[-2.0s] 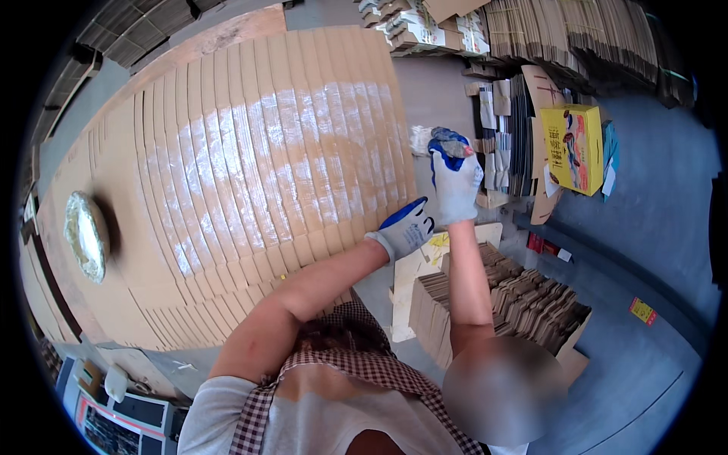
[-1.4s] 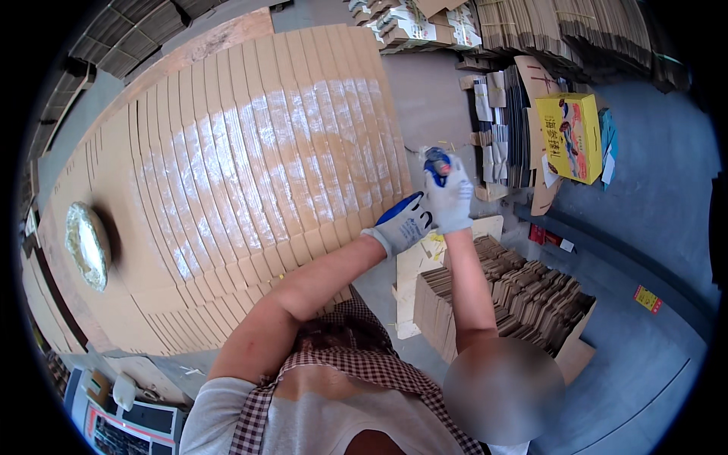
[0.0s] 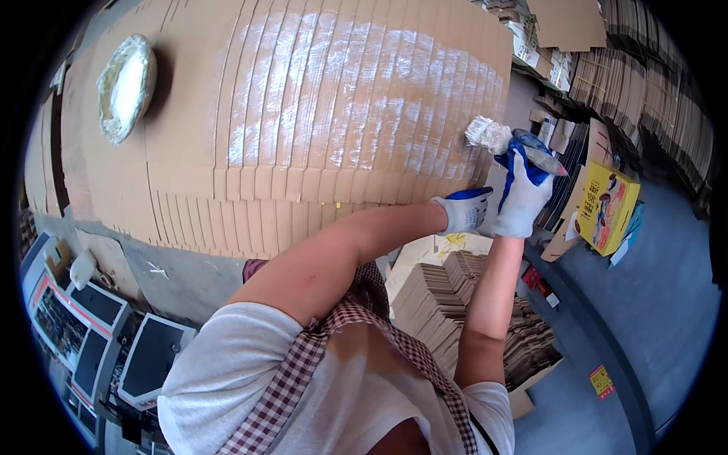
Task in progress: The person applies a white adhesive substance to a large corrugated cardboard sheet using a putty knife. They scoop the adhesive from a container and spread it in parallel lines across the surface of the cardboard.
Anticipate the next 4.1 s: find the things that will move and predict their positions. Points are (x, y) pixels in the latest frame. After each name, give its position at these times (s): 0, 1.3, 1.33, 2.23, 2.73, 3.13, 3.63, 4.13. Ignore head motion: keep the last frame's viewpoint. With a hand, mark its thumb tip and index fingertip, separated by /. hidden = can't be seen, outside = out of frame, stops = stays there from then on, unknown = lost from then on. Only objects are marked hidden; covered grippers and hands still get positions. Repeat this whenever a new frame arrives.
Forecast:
glue brush with red-tipped handle: (516, 146) (447, 109) (454, 109) (291, 126) (338, 70) (337, 59) (311, 126) (337, 129)
right hand: (514, 149)/(526, 141) (433, 108)/(461, 108) (434, 106)/(462, 106) (304, 149)/(293, 113) (328, 101)/(326, 70) (325, 82)/(330, 51) (315, 133)/(325, 102) (326, 154)/(330, 124)

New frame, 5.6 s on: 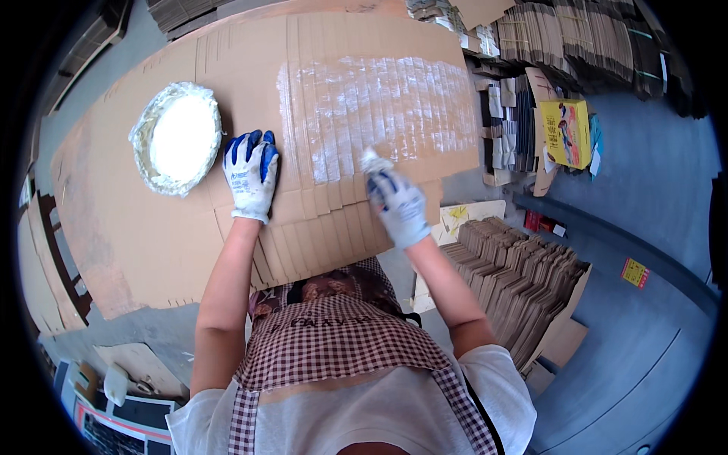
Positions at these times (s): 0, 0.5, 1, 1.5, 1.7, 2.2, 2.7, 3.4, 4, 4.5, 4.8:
glue brush with red-tipped handle: (374, 173) (413, 167) (377, 176) (439, 156) (423, 167) (444, 151) (450, 137) (449, 116) (407, 102) (364, 69) (373, 62)
right hand: (374, 202)/(370, 176) (406, 186)/(407, 165) (388, 197)/(384, 173) (435, 172)/(439, 153) (424, 179)/(431, 163) (439, 166)/(446, 148) (437, 150)/(446, 134) (437, 130)/(443, 114) (403, 115)/(410, 96) (358, 80)/(364, 62) (361, 75)/(371, 60)

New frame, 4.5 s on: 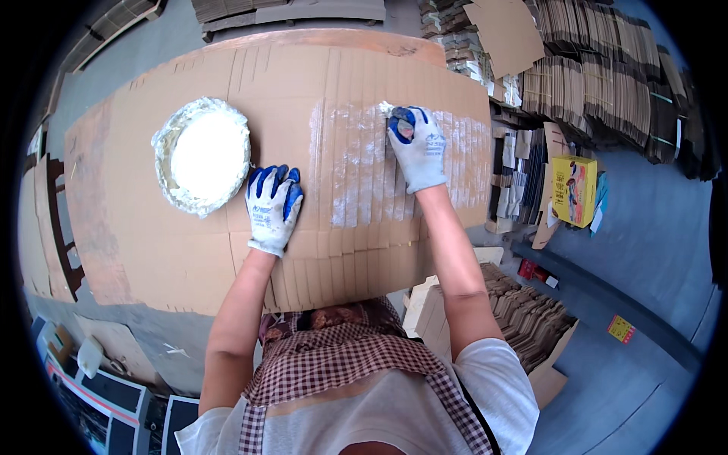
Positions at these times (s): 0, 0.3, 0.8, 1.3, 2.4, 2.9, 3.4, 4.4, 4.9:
glue brush with red-tipped handle: (397, 119) (407, 114) (426, 171) (494, 231) (483, 190) (473, 140) (487, 124) (405, 130) (296, 62)
left hand: (298, 194)/(296, 173) (300, 195)/(296, 175) (296, 192)/(292, 173) (284, 186)/(281, 165) (273, 190)/(267, 169) (275, 191)/(269, 173) (279, 198)/(270, 176) (307, 191)/(305, 177) (163, 184)/(168, 169)
right hand: (390, 130)/(399, 112) (394, 125)/(405, 112) (421, 173)/(431, 164) (488, 234)/(493, 227) (480, 195)/(489, 191) (472, 144)/(481, 138) (479, 118)/(490, 123) (440, 137)/(429, 124) (332, 56)/(321, 49)

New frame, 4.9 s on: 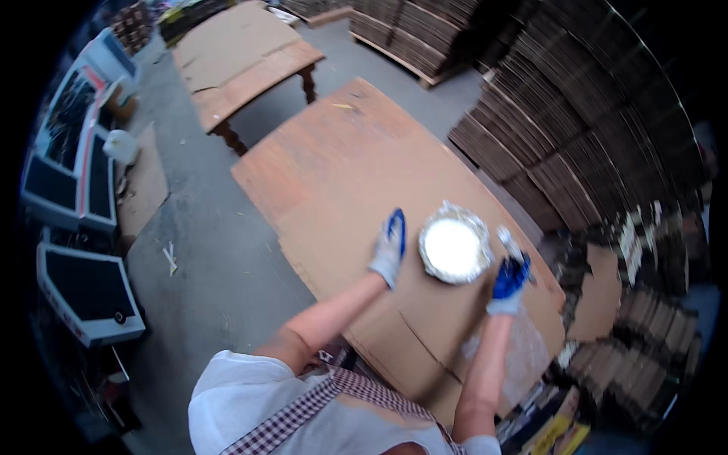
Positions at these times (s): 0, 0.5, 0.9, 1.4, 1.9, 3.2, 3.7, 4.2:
glue brush with red-tipped handle: (514, 253) (513, 242) (399, 235) (193, 188) (157, 120) (156, 40) (186, 15) (198, 13)
plastic-lined bowl of white glue: (455, 243) (458, 249) (327, 266) (163, 242) (118, 196) (139, 74) (160, 38) outside
left hand: (411, 223)/(412, 217) (424, 229)/(437, 225) (283, 268)/(298, 244) (138, 253)/(150, 237) (100, 206)/(111, 194) (125, 76)/(134, 72) (148, 36)/(156, 35) outside
right hand: (531, 268)/(529, 259) (527, 253)/(520, 238) (420, 244)/(406, 228) (203, 182)/(199, 179) (163, 110)/(159, 114) (160, 36)/(158, 36) (182, 16)/(186, 15) (188, 18)/(193, 16)

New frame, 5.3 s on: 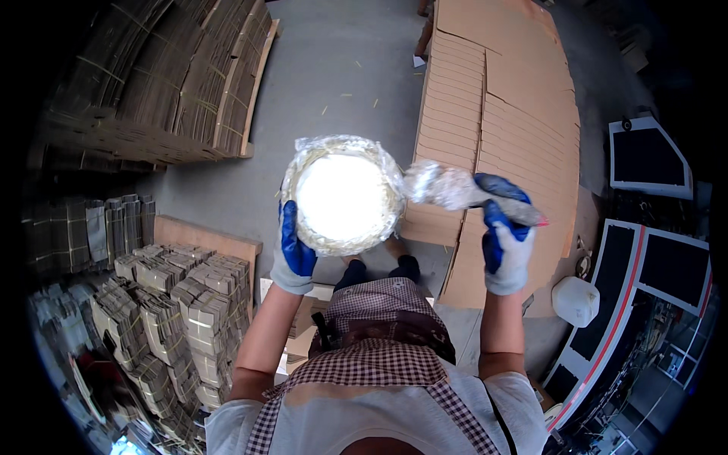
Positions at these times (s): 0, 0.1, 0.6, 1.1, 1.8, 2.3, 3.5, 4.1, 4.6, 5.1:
glue brush with red-tipped handle: (475, 195) (423, 193) (439, 148) (512, 161) (559, 152) (531, 215) (549, 158) (513, 257) (505, 297) (478, 274)
plastic-lined bowl of white glue: (342, 195) (356, 176) (413, 126) (496, 113) (539, 102) (535, 68) (539, 60) stops
left hand: (292, 210)/(302, 189) (312, 191)/(314, 164) (382, 108)/(393, 91) (479, 76)/(488, 81) (535, 62)/(542, 78) (530, 38)/(535, 53) (516, 120)/(529, 120) (515, 114)/(529, 115) (513, 104)/(530, 107) (515, 103)/(530, 105)
right hand: (490, 206)/(492, 180) (423, 207)/(434, 175) (422, 158)/(441, 137) (518, 171)/(517, 163) (558, 165)/(554, 149) (528, 227)/(529, 211) (548, 160)/(552, 164) (512, 263)/(512, 269) (506, 300)/(504, 307) (487, 279)/(480, 285)

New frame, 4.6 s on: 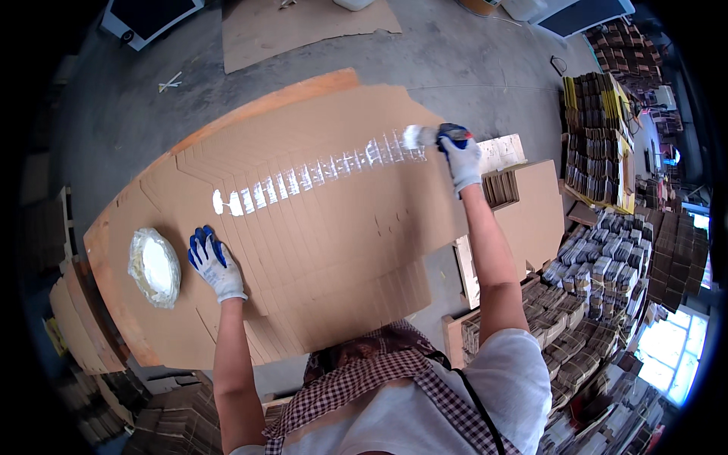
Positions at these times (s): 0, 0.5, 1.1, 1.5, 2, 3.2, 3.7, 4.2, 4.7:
glue brush with red-tipped handle: (436, 135) (428, 193) (377, 206) (434, 185) (464, 162) (479, 182) (459, 145) (449, 129) (463, 123)
left hand: (219, 245)/(206, 226) (217, 246)/(204, 228) (313, 258)/(308, 229) (341, 251)/(346, 223) (338, 251)/(344, 225) (336, 253)/(340, 224) (416, 107)/(413, 90) (411, 106)/(406, 106) (412, 106)/(409, 108)
right hand: (441, 136)/(446, 130) (431, 181)/(437, 183) (374, 214)/(376, 203) (432, 195)/(436, 175) (459, 165)/(465, 154) (475, 185)/(480, 177) (454, 149)/(457, 140) (446, 130)/(456, 126) (458, 120)/(469, 121)

